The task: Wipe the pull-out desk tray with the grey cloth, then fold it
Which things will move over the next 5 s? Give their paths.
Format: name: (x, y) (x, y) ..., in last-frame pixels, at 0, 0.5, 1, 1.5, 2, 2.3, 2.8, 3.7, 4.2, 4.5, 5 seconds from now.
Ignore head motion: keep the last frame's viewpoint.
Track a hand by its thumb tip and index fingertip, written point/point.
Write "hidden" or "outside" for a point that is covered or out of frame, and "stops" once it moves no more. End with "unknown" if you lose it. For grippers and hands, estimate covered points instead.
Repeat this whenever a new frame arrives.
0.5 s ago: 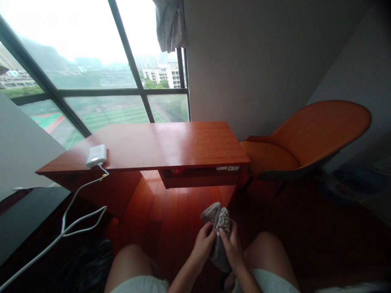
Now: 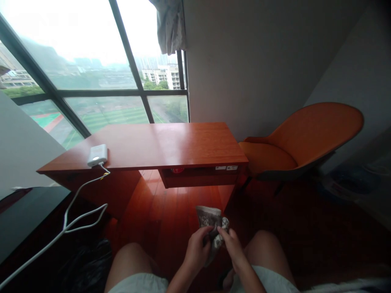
grey patterned cloth: (212, 226) (217, 224) (207, 225) (202, 220) (205, 236) (202, 226) (218, 222) (210, 204) (200, 139) stops
left hand: (208, 239)/(214, 230) (210, 237)/(208, 219) (204, 223)/(205, 220) (197, 219)/(200, 212) (194, 228)/(199, 219) (191, 218)/(194, 205) (199, 218)/(197, 217) (189, 185)/(193, 176) (187, 105)/(185, 102) (186, 108)/(187, 105) (186, 116)/(188, 114)
right hand: (218, 226)/(217, 228) (221, 227)/(220, 223) (218, 222)/(221, 209) (222, 218)/(223, 218) (224, 222)/(222, 220) (218, 217)/(219, 216) (230, 210)/(230, 212) (236, 185)/(230, 180) (213, 101)/(213, 103) (210, 104)/(209, 105) (212, 114)/(211, 113)

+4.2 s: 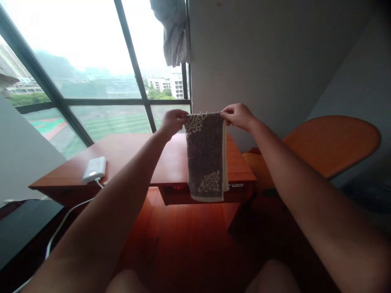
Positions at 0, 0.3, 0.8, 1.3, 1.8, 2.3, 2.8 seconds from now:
grey patterned cloth: (206, 156) (206, 155) (204, 152) (205, 162) (203, 167) stops
left hand: (193, 121)/(191, 118) (191, 122)/(192, 119) (191, 130)/(193, 128) (192, 177)/(198, 171) (215, 193)/(221, 179) (209, 185)/(213, 171) (198, 183)/(201, 168)
right hand: (220, 117)/(220, 118) (215, 117)/(215, 118) (218, 127)/(217, 126) (225, 173)/(220, 170) (223, 165)/(217, 163) (220, 171)/(216, 165) (221, 170)/(217, 165)

